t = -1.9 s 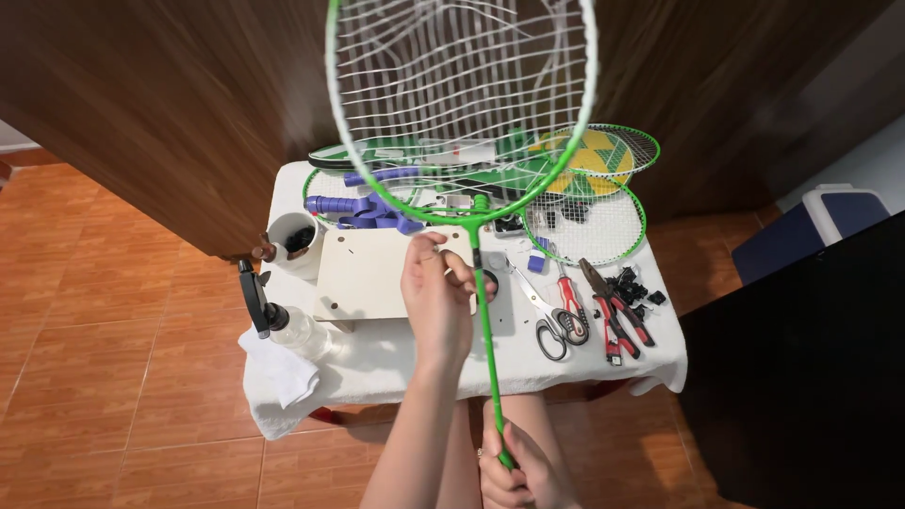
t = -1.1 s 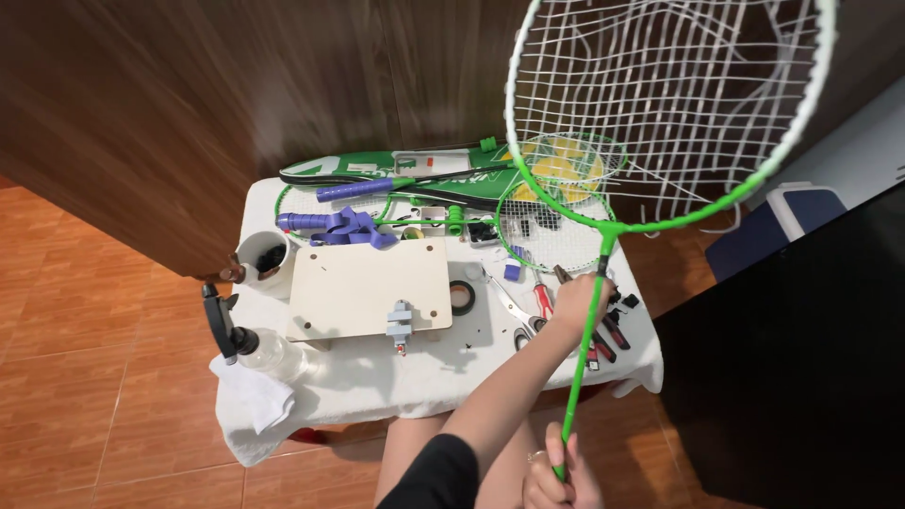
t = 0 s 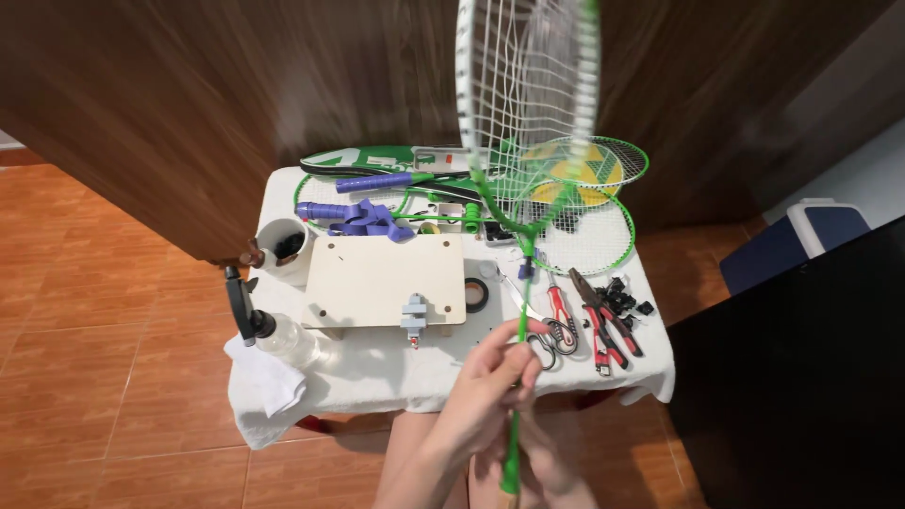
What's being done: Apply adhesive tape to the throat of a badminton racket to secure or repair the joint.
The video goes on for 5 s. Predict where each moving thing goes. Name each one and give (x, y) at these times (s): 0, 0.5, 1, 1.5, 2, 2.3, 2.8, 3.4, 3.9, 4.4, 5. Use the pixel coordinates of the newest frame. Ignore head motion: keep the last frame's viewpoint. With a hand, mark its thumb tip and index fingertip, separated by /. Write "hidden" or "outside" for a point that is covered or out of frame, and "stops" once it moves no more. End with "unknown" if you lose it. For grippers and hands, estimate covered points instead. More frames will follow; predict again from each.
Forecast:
green and white badminton racket with broken strings: (527, 243) (492, 259) (484, 267) (487, 275) (463, 268) (471, 269) (477, 280) (482, 270) (482, 271) (466, 268) (472, 271)
left hand: (530, 348)/(550, 331) (490, 380)/(501, 338) (491, 375)/(484, 330) (490, 378)/(490, 335) (465, 370)/(500, 354) (471, 367)/(497, 346) (477, 371)/(497, 349) (483, 367)/(486, 339) (486, 364)/(486, 341) (473, 357)/(478, 337) (477, 360)/(484, 339)
right hand: (510, 415)/(493, 421) (533, 302)/(506, 280) (496, 301)/(474, 296) (495, 303)/(477, 292) (492, 303)/(480, 295) (489, 302)/(480, 299) (487, 303)/(493, 305) (494, 299)/(488, 296) (490, 308)/(492, 310) (482, 303)/(478, 296) (482, 306)/(486, 307)

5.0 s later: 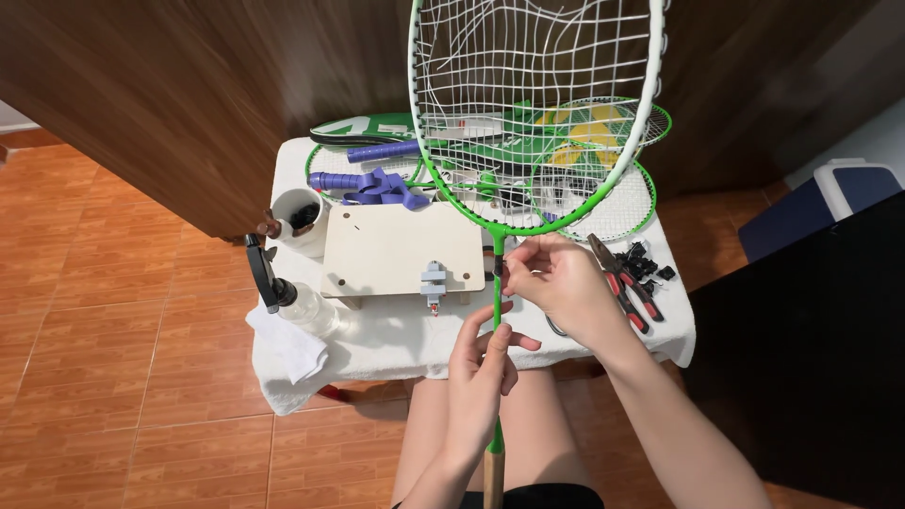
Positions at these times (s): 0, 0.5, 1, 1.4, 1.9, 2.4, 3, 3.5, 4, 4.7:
green and white badminton racket with broken strings: (498, 236) (498, 235) (516, 232) (515, 243) (514, 242) (520, 239) (525, 253) (519, 250) (508, 229) (516, 226)
left hand: (504, 326)/(510, 306) (506, 324)/(508, 305) (511, 326)/(530, 312) (515, 328)/(520, 318) (516, 330)/(513, 327) (525, 328)/(509, 328) (512, 304)/(538, 311) (513, 299)/(520, 307) (508, 287)/(509, 287) (507, 283)/(526, 277)
right hand: (509, 271)/(513, 272) (519, 261)/(508, 250) (528, 261)/(524, 258) (534, 260)/(522, 260) (530, 265)/(522, 260) (535, 267)/(527, 262) (547, 266)/(527, 264) (531, 261)/(524, 264) (523, 259)/(512, 256) (523, 261)/(519, 256)

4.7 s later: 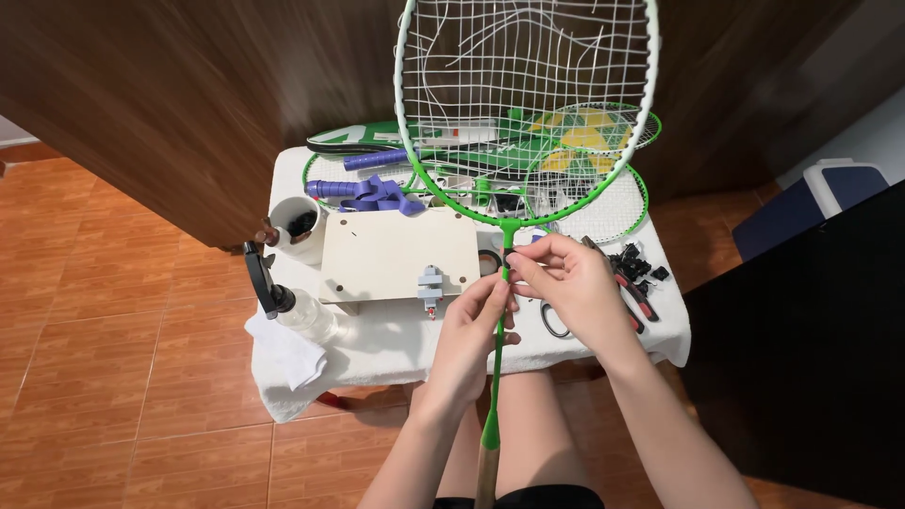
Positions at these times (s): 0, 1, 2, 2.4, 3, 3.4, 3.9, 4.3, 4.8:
green and white badminton racket with broken strings: (509, 229) (507, 242) (490, 250) (496, 249) (468, 238) (459, 234) (490, 250) (499, 259) (488, 240)
left hand: (501, 284)/(520, 278) (503, 290)/(519, 283) (490, 290)/(503, 283) (495, 292)/(506, 289) (468, 282)/(485, 285) (455, 280)/(487, 270) (477, 299)/(512, 305) (491, 303)/(524, 292) (500, 305)/(508, 292)
right hand: (516, 263)/(513, 258) (519, 271)/(511, 255) (509, 275)/(502, 255) (508, 278)/(507, 275) (511, 292)/(498, 292) (612, 236)/(602, 223) (645, 277)/(662, 274) (647, 277)/(664, 279) (647, 270)/(649, 251)

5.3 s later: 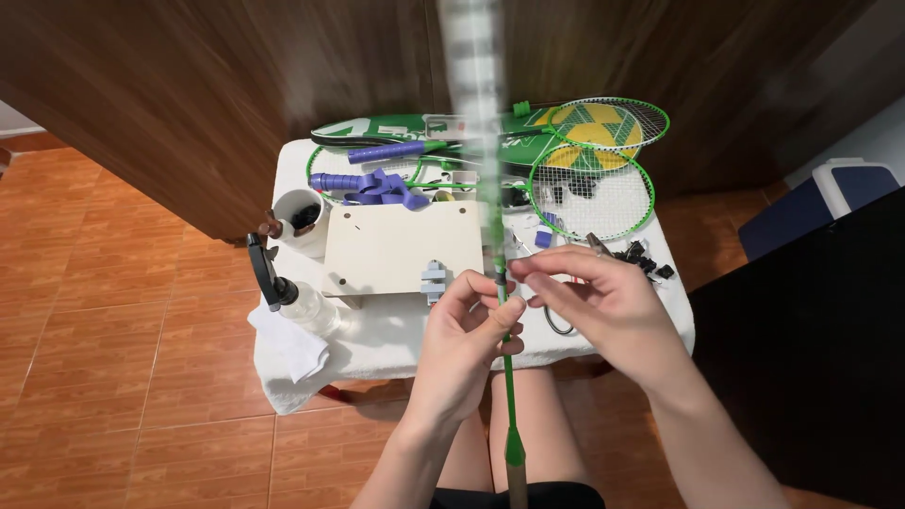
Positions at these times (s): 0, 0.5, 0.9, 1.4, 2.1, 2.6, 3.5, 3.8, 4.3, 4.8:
green and white badminton racket with broken strings: (499, 254) (505, 239) (509, 250) (503, 247) (508, 262) (507, 261) (481, 240) (492, 249) (494, 252) (482, 237)
left hand: (513, 303)/(497, 300) (531, 303)/(507, 300) (531, 306)/(503, 308) (527, 302)/(498, 306) (510, 300)/(500, 307) (509, 296)/(498, 304) (485, 285)/(483, 291) (495, 288)/(487, 296) (494, 290)/(491, 291) (478, 282)/(488, 284)
right hand: (541, 282)/(525, 263) (522, 283)/(517, 269) (519, 284)/(516, 281) (522, 280)/(512, 280) (521, 281)/(516, 284) (520, 274)/(516, 280) (507, 270)/(492, 268) (508, 268)/(498, 269) (503, 271)/(500, 271) (511, 269)/(502, 267)

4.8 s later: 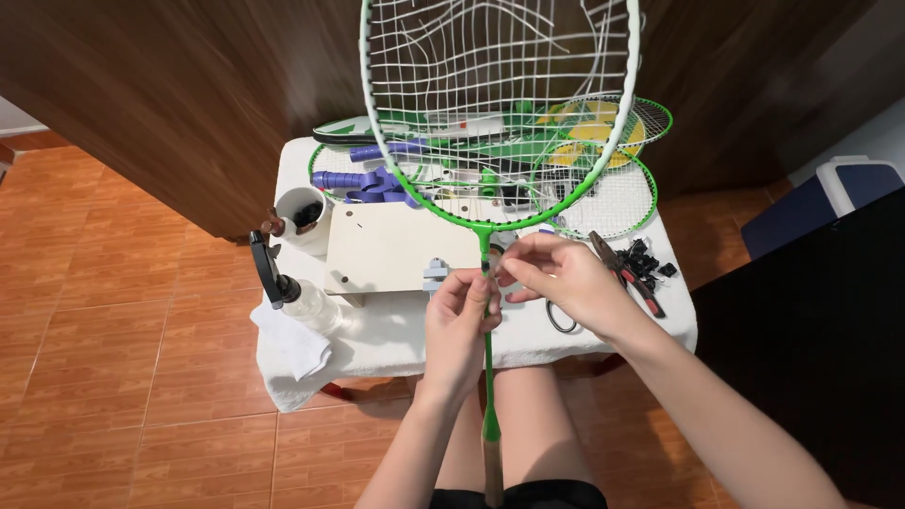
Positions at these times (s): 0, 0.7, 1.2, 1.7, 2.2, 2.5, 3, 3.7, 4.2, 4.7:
green and white badminton racket with broken strings: (484, 233) (482, 228) (505, 237) (518, 220) (529, 227) (536, 229) (532, 229) (544, 238) stops
left hand: (480, 278)/(490, 280) (471, 263)/(498, 274) (491, 270)/(502, 263) (498, 297)/(523, 314) (509, 307)/(526, 330) (514, 310)/(531, 332) (511, 310)/(528, 335) (524, 313)/(535, 322) (522, 309)/(542, 324) (522, 311)/(533, 307)
right hand: (513, 265)/(504, 263) (537, 262)/(523, 247) (508, 263)/(490, 259) (531, 254)/(510, 262) (535, 271)/(518, 266) (534, 275)/(517, 272) (539, 276)/(517, 268) (534, 283)/(522, 281) (542, 277)/(521, 276) (540, 283)/(534, 279)

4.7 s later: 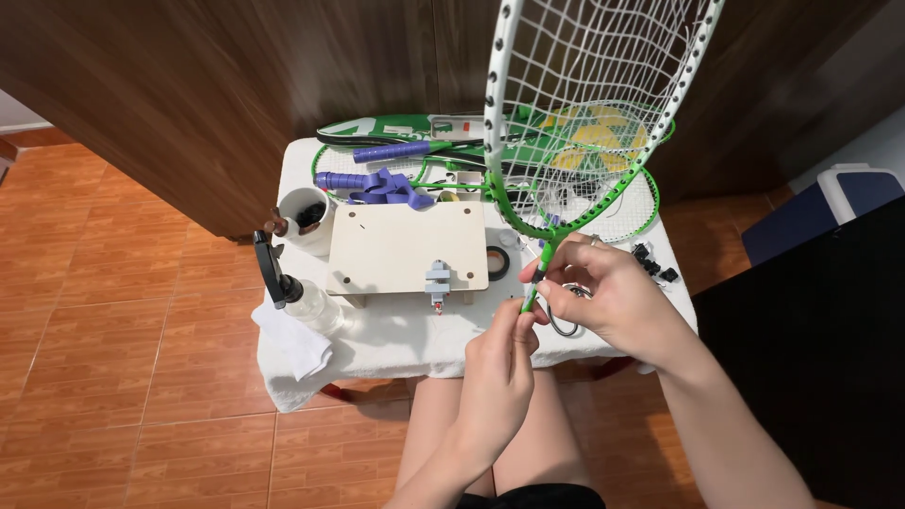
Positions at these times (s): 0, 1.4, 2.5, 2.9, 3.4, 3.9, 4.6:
green and white badminton racket with broken strings: (552, 240) (515, 218) (471, 216) (494, 209) (486, 212) (477, 212) (487, 210)
left hand: (527, 316)/(537, 311) (510, 296)/(521, 290) (483, 254)/(485, 250) (488, 255)/(494, 247) (494, 255)/(495, 248) (485, 253)/(484, 252) (486, 255)/(494, 246)
right hand: (544, 287)/(538, 284) (534, 288)/(515, 254) (521, 363)/(527, 334) (517, 368)/(512, 339) (523, 368)/(528, 332) (521, 380)/(515, 343) (514, 377)/(499, 349)

